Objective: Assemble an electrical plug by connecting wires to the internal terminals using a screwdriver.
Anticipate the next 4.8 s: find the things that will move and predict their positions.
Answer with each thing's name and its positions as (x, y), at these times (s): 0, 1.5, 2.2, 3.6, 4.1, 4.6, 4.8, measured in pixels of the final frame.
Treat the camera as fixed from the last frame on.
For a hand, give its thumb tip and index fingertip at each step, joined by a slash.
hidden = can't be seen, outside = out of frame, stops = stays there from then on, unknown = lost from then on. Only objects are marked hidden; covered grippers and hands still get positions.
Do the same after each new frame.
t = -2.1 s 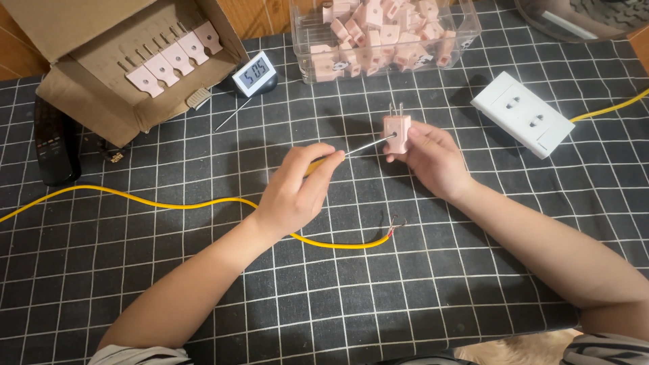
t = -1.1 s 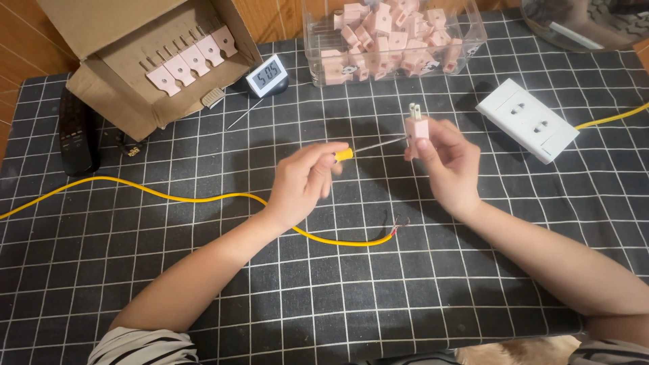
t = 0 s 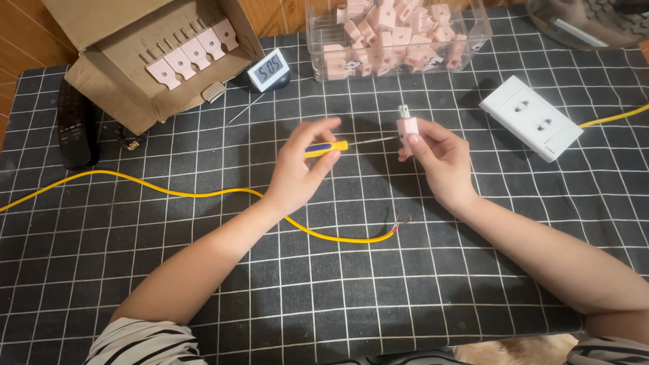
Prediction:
pink plug cover half: (403, 132) (397, 134) (397, 132) (398, 131) (398, 129) (410, 118) (407, 122)
left hand: (337, 152)/(338, 125) (335, 149)/(334, 129) (336, 149)/(335, 131) (336, 150)/(338, 135) (335, 145)/(340, 141) (327, 138)/(332, 140) (326, 136)/(331, 135)
right hand: (410, 137)/(405, 121) (404, 134)/(399, 122) (404, 133)/(399, 122) (406, 130)/(400, 122) (406, 130)/(399, 122) (403, 129)/(410, 111) (403, 134)/(414, 110)

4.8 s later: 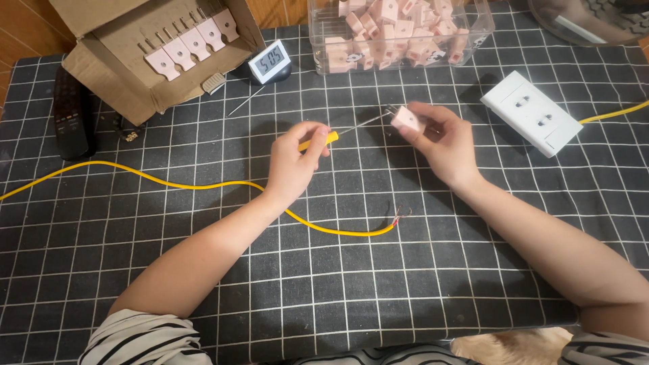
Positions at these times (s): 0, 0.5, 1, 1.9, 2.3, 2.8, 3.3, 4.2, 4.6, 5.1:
pink plug body half: (406, 122) (408, 130) (436, 100) (432, 107) (432, 107) (432, 107) (432, 107) (425, 109) (393, 157) (393, 154)
pink plug cover half: (408, 118) (409, 125) (436, 97) (433, 103) (433, 103) (433, 103) (433, 103) (425, 106) (394, 153) (410, 129)
small dark screw: hidden hidden (388, 135) (388, 135) (387, 132) hidden hidden (394, 116) stops
small silver nut: hidden hidden (402, 124) (402, 124) (402, 124) (400, 114) (392, 113) (400, 114) stops
right hand: (403, 129)/(415, 106) (420, 110)/(412, 114) (440, 106)/(438, 90) (429, 137)/(406, 121) (415, 143)/(395, 137) (421, 139)/(409, 119) (396, 150)/(392, 119) (422, 125)/(432, 99) (391, 168)/(399, 156) (422, 121)/(397, 123)

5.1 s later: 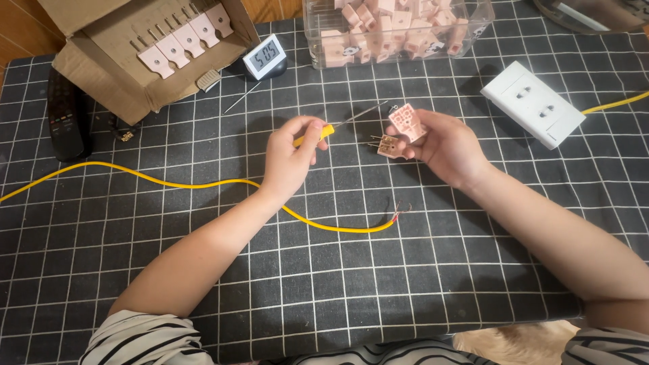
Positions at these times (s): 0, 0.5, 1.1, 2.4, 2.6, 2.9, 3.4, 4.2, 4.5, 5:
pink plug body half: (390, 147) (394, 148) (403, 120) (453, 87) stops
pink plug cover half: (407, 122) (434, 105) stops
metal plug prong terminal: (375, 144) (387, 144) (387, 144) (393, 151) (393, 160) (383, 172) (376, 193) stops
metal plug prong terminal: (377, 137) (388, 136) (388, 136) (388, 136) hidden hidden hidden (397, 143) (399, 134) (399, 125)
right hand: (419, 113)/(393, 115) (430, 105)/(436, 90) (421, 124)/(419, 122) (399, 153)/(388, 141) (399, 159)/(387, 146) (394, 170)/(380, 159) (389, 160)/(381, 152) (392, 142)/(397, 140) (396, 135)/(398, 134) (394, 133)/(390, 127)

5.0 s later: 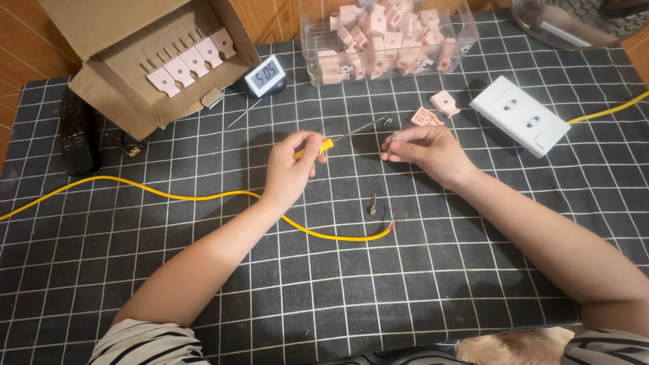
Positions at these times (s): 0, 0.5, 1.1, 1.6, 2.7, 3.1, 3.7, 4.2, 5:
yellow-handled screwdriver: (330, 143) (330, 143) (331, 143) (331, 139) (336, 150) (336, 152) (337, 150) (338, 153) (335, 157)
left hand: (318, 139)/(326, 141) (318, 138)/(326, 141) (319, 138)/(327, 141) (328, 141)/(327, 133) (333, 156)/(337, 146) (333, 156)/(337, 147) (333, 151)/(337, 140) (335, 156)/(336, 143) (329, 154)/(334, 151)

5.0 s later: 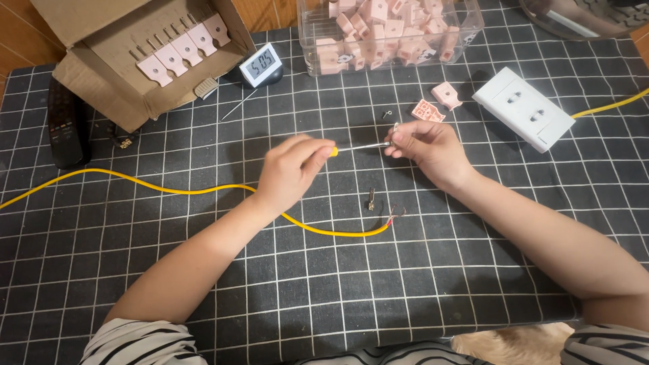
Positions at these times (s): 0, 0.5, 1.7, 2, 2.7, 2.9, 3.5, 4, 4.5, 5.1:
yellow-handled screwdriver: (336, 151) (338, 146) (326, 137) (324, 141) (327, 140) (322, 136) (322, 136) (323, 135) (321, 130) (323, 140)
metal plug prong terminal: (371, 200) (371, 200) (371, 200) (371, 200) (371, 200) (371, 200) (371, 200) (373, 196) (372, 135) (379, 144)
metal plug prong terminal: (392, 135) (395, 132) (391, 149) (389, 154) stops
left hand: (330, 148)/(335, 144) (334, 152)/(338, 137) (317, 130)/(322, 134) (316, 133)/(321, 136) (319, 133)/(324, 135) (313, 128)/(321, 136) (314, 129)/(319, 131) (314, 128)/(321, 132) (320, 133)/(319, 123) (324, 144)/(323, 133)
right hand: (395, 134)/(390, 131) (396, 131)/(393, 129) (393, 154)/(398, 130) (459, 307)/(472, 311) (477, 349)/(479, 346) (416, 298)/(420, 296) (354, 188)/(380, 192) (364, 186)/(369, 187) (372, 125)/(369, 127) (381, 156)/(370, 149)

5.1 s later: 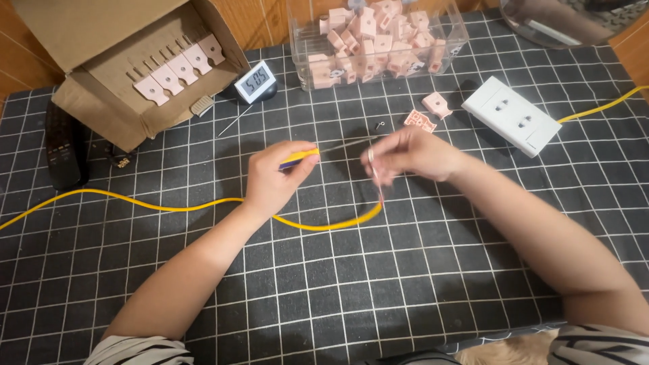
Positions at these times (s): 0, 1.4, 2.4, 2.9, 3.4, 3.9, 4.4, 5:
yellow-handled screwdriver: (316, 152) (327, 156) (321, 151) (320, 147) (320, 153) (322, 146) (308, 136) (314, 143)
metal plug prong terminal: (371, 154) (382, 135) (377, 130) (377, 129) stops
left hand: (317, 155)/(316, 145) (324, 161)/(328, 148) (319, 153)/(322, 144) (315, 154)/(317, 135) (311, 145)/(316, 150) (321, 153)/(318, 128) (307, 141)/(303, 127) (331, 272)/(329, 261)
right hand: (374, 166)/(363, 158) (383, 132)/(374, 129) (377, 132)/(376, 130) (376, 132)/(375, 130) (376, 132)/(375, 130) (382, 126)/(379, 125) stops

